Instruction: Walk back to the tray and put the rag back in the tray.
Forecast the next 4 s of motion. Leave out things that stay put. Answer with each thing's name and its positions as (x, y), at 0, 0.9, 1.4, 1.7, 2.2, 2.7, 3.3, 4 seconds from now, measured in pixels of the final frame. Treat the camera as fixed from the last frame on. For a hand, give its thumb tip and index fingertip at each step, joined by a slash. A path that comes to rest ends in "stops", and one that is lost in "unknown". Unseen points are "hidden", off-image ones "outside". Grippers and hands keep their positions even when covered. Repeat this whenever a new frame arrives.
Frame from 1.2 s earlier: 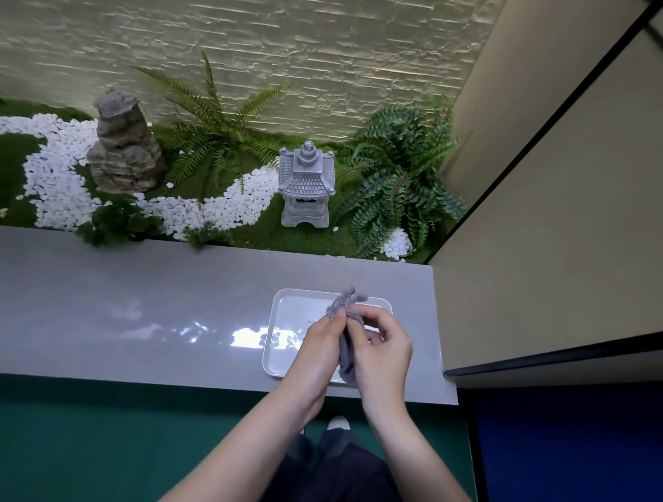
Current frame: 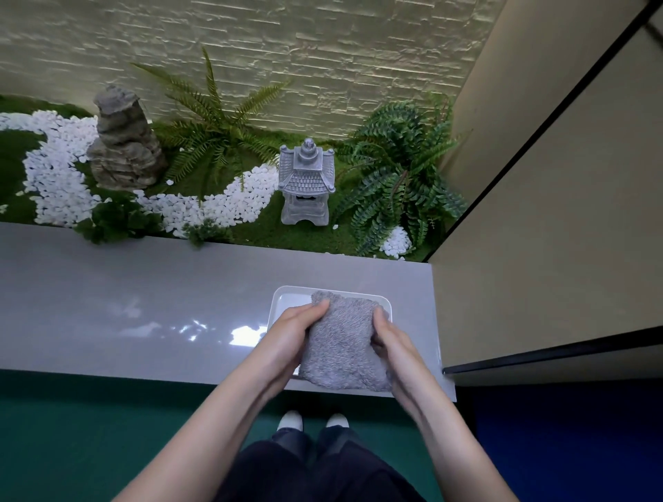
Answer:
gray rag: (345, 342) (345, 329) (364, 319) (361, 328) (323, 327) (333, 334) (335, 332) (329, 334)
left hand: (331, 303)/(348, 317) (314, 293)/(313, 320) (298, 312)/(299, 308) (285, 335)/(273, 319) (282, 343)/(268, 324) (280, 346)/(268, 325) (288, 340)/(286, 326) (314, 326)/(310, 330)
right hand: (370, 309)/(349, 314) (369, 294)/(380, 313) (364, 293)/(369, 301) (364, 307)/(367, 315) (327, 310)/(329, 313) (345, 326)/(352, 319) (320, 332)/(324, 331) (343, 331)/(351, 325)

